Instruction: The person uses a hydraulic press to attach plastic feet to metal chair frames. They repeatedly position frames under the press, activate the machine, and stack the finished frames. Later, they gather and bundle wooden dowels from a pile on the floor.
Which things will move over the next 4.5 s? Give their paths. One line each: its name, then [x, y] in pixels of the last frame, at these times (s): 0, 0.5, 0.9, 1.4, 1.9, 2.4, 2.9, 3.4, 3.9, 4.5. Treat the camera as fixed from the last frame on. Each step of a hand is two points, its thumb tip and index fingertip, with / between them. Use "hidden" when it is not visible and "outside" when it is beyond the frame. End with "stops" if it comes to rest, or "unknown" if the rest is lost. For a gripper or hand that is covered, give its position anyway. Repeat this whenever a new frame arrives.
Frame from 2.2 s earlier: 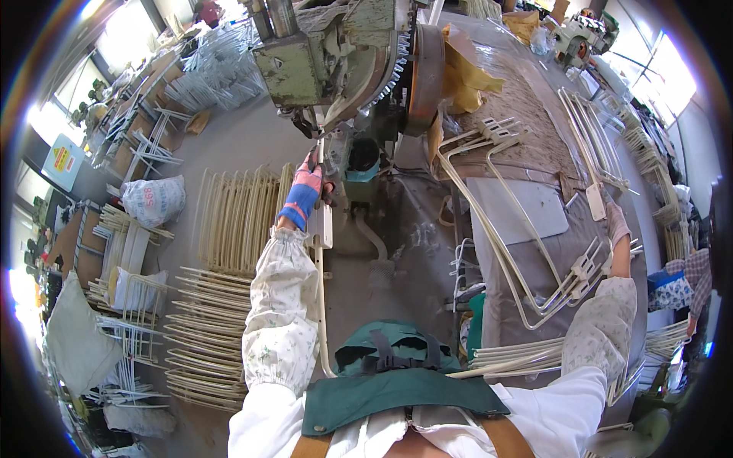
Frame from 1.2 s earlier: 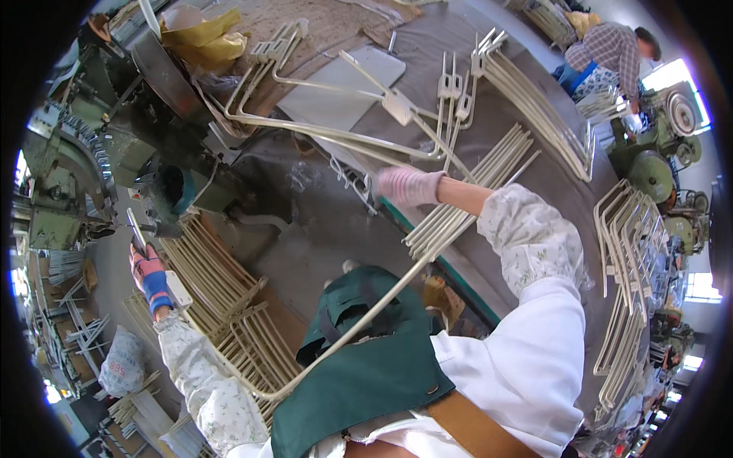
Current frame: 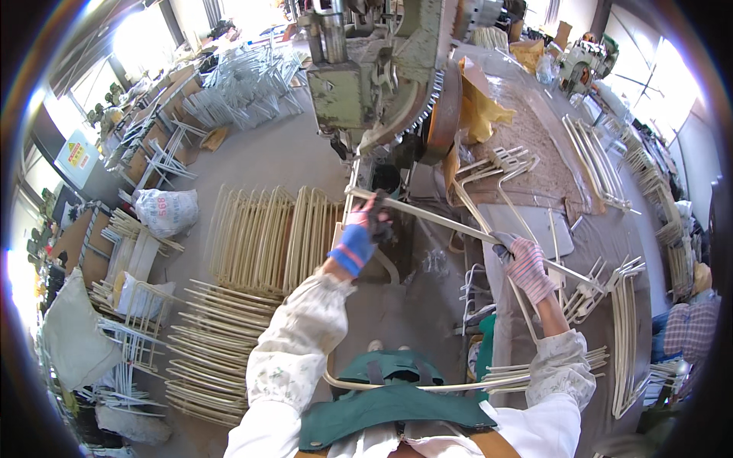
cream U-shaped tube frame with plastic brackets: [348, 212] [348, 212] [349, 216] [359, 222] [342, 227] [353, 253] [344, 246] [343, 245] [348, 207] [351, 208]
straight cream metal crossbar: [470, 231] [461, 213] [447, 231] [466, 203] [458, 206] [497, 197] [487, 193] [482, 189] [496, 164] [490, 160]
left hand: [367, 191]/[372, 202] [385, 174]/[384, 184] [392, 190]/[407, 203] [404, 179]/[411, 184] [399, 176]/[419, 189] [316, 225]/[326, 223] [332, 288]/[342, 298] [333, 290]/[343, 298] [333, 247]/[344, 255] [346, 243]/[356, 251]
right hand: [496, 247]/[493, 234] [480, 226]/[479, 220] [499, 244]/[495, 237] [564, 241]/[552, 249] [577, 229]/[573, 234] [615, 217]/[614, 227] [607, 217]/[608, 221] [606, 213]/[607, 215] [611, 202]/[613, 204] [590, 179]/[592, 180]

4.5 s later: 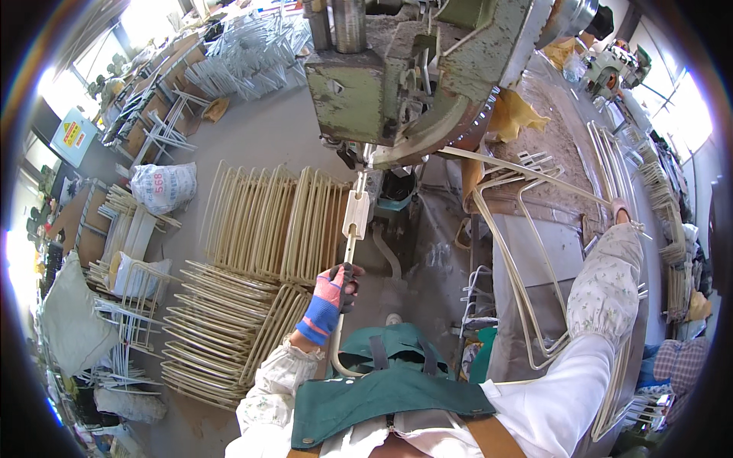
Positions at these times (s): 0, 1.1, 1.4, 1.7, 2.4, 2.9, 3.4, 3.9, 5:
cream U-shaped tube frame with plastic brackets: [356, 215] [320, 211] [323, 207] [336, 212] [351, 216] [351, 216] [351, 216] [353, 217] [349, 213]
straight cream metal crossbar: [513, 167] [491, 173] [488, 177] [502, 189] [495, 177] [495, 177] [495, 177] [502, 176] [509, 193]
straight cream metal crossbar: hidden hidden hidden [541, 372] [487, 242] [482, 221] [485, 223] [473, 245] [485, 222]
left hand: [349, 266]/[359, 273] [316, 264]/[322, 262] [316, 260]/[323, 258] [323, 265]/[323, 250] [382, 195]/[380, 203] [384, 180]/[390, 184] [394, 187]/[399, 194] [432, 214]/[440, 223] [440, 193]/[453, 205]
right hand: [612, 202]/[613, 203] [510, 353]/[507, 350] [491, 391]/[485, 389] [487, 375]/[484, 370] [498, 251]/[491, 237] [486, 229]/[476, 222] [482, 227]/[470, 222] [583, 267]/[576, 270] [593, 265]/[585, 267]

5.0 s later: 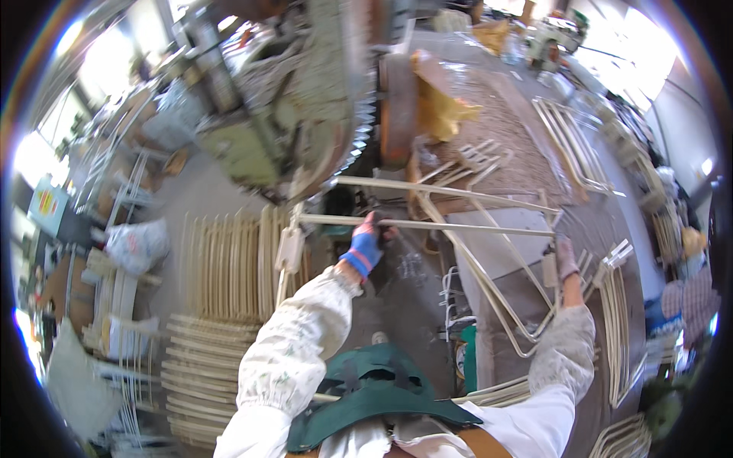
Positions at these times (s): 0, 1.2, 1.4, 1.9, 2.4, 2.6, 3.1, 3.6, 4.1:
cream U-shaped tube frame with plastic brackets: [290, 248] [302, 247] [305, 241] [306, 237] [329, 220] [340, 224] [308, 221] [312, 215] [327, 211]
straight cream metal crossbar: [447, 191] [456, 166] [457, 167] [473, 159] [493, 181] [496, 201] [495, 280] [465, 313] [431, 336]
straight cream metal crossbar: [429, 226] [441, 202] [441, 201] [451, 202] [479, 221] [487, 242] [475, 306] [445, 334] [418, 338]
left hand: [373, 209]/[389, 218] [279, 339]/[292, 354] [276, 339]/[290, 354] [270, 335]/[284, 352] [279, 313]/[286, 319] [284, 311]/[287, 320] [255, 249]/[251, 253] [251, 237]/[248, 239] [257, 230]/[253, 229]
right hand: [559, 237]/[551, 241] [587, 194]/[587, 195] [590, 196]/[591, 198] [602, 207]/[604, 211] [620, 255]/[619, 265] [622, 290]/[614, 303] [561, 425]/[550, 431] outside outside

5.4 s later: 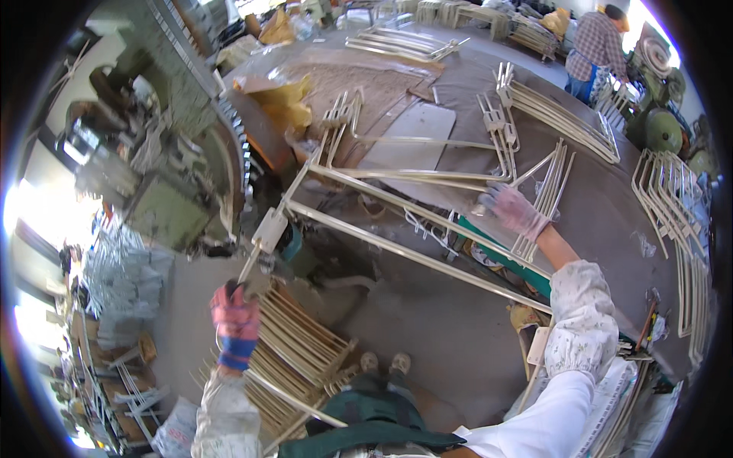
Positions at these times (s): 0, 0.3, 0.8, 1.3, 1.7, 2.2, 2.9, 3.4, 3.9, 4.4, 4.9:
cream U-shaped tube frame with plastic brackets: [269, 230] [264, 234] [264, 234] [264, 234] [262, 241] [262, 241] [249, 244] stops
straight cream metal crossbar: [435, 218] [381, 233] [381, 233] [381, 233] [420, 247] [423, 248] [347, 232] [354, 226] [345, 215] [339, 230] [350, 217]
straight cream metal crossbar: [418, 258] [405, 260] [405, 260] [405, 260] [420, 262] [421, 262] [400, 248] [401, 246] [392, 237] [389, 242] [393, 238]
straight cream metal crossbar: [521, 180] [471, 250] [364, 301] [358, 308] [391, 330] [397, 319] [386, 310] stops
left hand: [253, 302]/[242, 288] [363, 281]/[364, 265] [273, 261]/[279, 261] [279, 256]/[286, 263] [308, 271]/[318, 284] [309, 270]/[316, 280] [231, 316]/[240, 321] [233, 315]/[241, 320] [231, 320]/[239, 325] [231, 316]/[239, 320] [229, 319]/[238, 327]
right hand: [490, 209]/[485, 201] [407, 268]/[399, 260] [397, 321]/[397, 318] [376, 328]/[375, 327] [560, 327]/[555, 328] [549, 359]/[536, 369] [602, 358]/[600, 360] [603, 354]/[597, 356] [595, 350]/[597, 350] [596, 352]/[585, 358] [598, 353]/[594, 355]

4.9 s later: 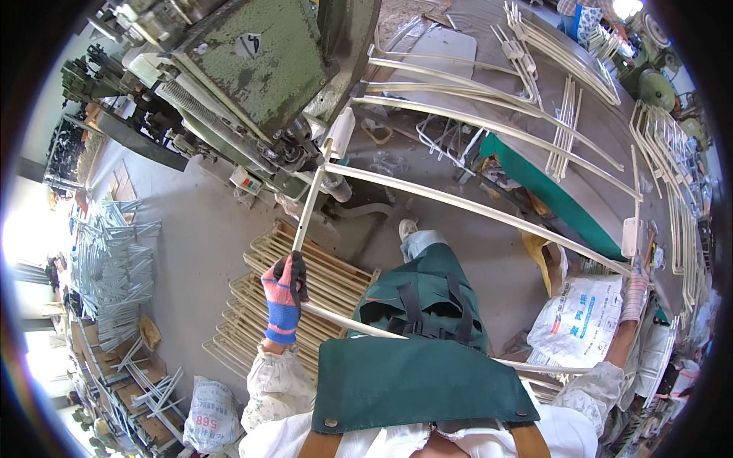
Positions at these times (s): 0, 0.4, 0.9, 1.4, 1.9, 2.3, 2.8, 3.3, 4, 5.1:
cream U-shaped tube frame with plastic brackets: [339, 134] [335, 134] [343, 124] [383, 102] [380, 127] [379, 82] [381, 79] [376, 100] [346, 109] [377, 95]
straight cream metal crossbar: [510, 98] [498, 90] [522, 81] [538, 57] [548, 100] [555, 101] [554, 109] [541, 124] [498, 115] [524, 119]
straight cream metal crossbar: [507, 132] [498, 124] [521, 122] [550, 116] [543, 149] [548, 145] [546, 139] [536, 152] [489, 151] [530, 153]
straight cream metal crossbar: [487, 212] [478, 204] [496, 209] [533, 194] [516, 228] [504, 207] [510, 197] [508, 204] [463, 213] [529, 198]
straight cream metal crossbar: hidden hidden hidden hidden hidden hidden hidden hidden [565, 114] [593, 191]
left hand: [289, 255]/[301, 264] [290, 256]/[302, 267] [302, 259]/[314, 271] [365, 169]/[374, 162] [345, 209]/[357, 202] [309, 186]/[312, 174] [310, 171]/[305, 165] [305, 175]/[308, 165] [284, 225]/[276, 206] [507, 192]/[500, 178]
right hand: [637, 258]/[631, 262] [632, 246]/[624, 252] [641, 262]/[637, 261] [645, 260]/[650, 250] [642, 295]/[641, 288] [621, 317]/[620, 313] [624, 301]/[617, 305] [620, 293]/[614, 300] [541, 158]/[540, 156] [530, 200]/[525, 187]

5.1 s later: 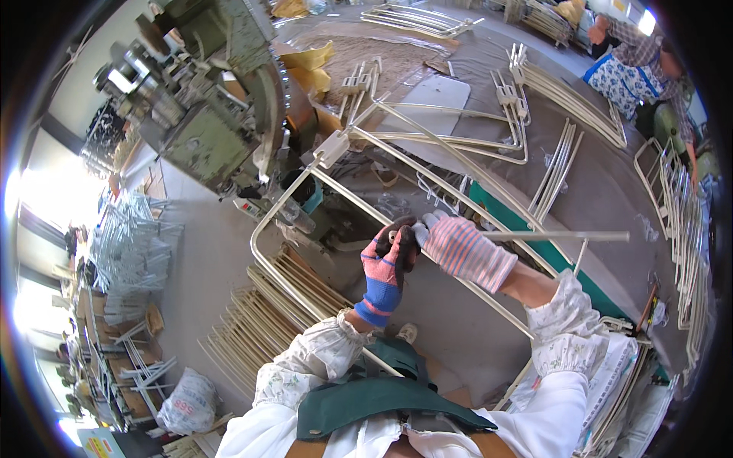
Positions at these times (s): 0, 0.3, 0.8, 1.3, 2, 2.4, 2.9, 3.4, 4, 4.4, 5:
cream U-shaped tube frame with plastic brackets: [331, 149] [331, 149] [331, 149] [337, 151] [328, 148] [330, 143] [324, 161] [338, 146] [334, 126] [381, 153] [240, 441]
straight cream metal crossbar: [481, 172] [481, 172] [481, 172] [489, 178] [487, 166] [504, 146] [507, 138] [500, 144] [530, 89] [603, 87] [259, 151]
straight cream metal crossbar: [470, 203] [470, 203] [470, 203] [477, 208] [475, 191] [495, 173] [499, 166] [489, 167] [523, 140] [572, 182] [378, 242]
straight cream metal crossbar: [384, 219] [384, 219] [384, 219] [434, 270] [425, 245] [426, 228] [435, 225] [437, 225] [451, 227] [505, 278] [450, 307]
straight cream metal crossbar: [515, 236] [406, 272] [383, 271] [398, 309] [399, 280] [411, 273] [417, 270] [414, 274] [413, 285] [476, 317] [455, 312]
left hand: [404, 234]/[406, 222] [297, 213]/[305, 215] [300, 204]/[308, 205] [333, 233]/[338, 240] [335, 232]/[343, 239] [268, 233]/[270, 241] [271, 235]/[272, 243] [265, 244]/[269, 245] [270, 244]/[278, 245] [329, 247]/[337, 234] [313, 431]/[311, 421]
right hand: [434, 243]/[430, 230] [451, 300]/[444, 289] [410, 299]/[402, 289] [553, 359]/[555, 361] [540, 361]/[538, 362] [579, 371]/[580, 367] [592, 366]/[588, 364] [591, 373]/[591, 369] [603, 389]/[605, 380] [632, 379]/[637, 376] [574, 157]/[577, 135]

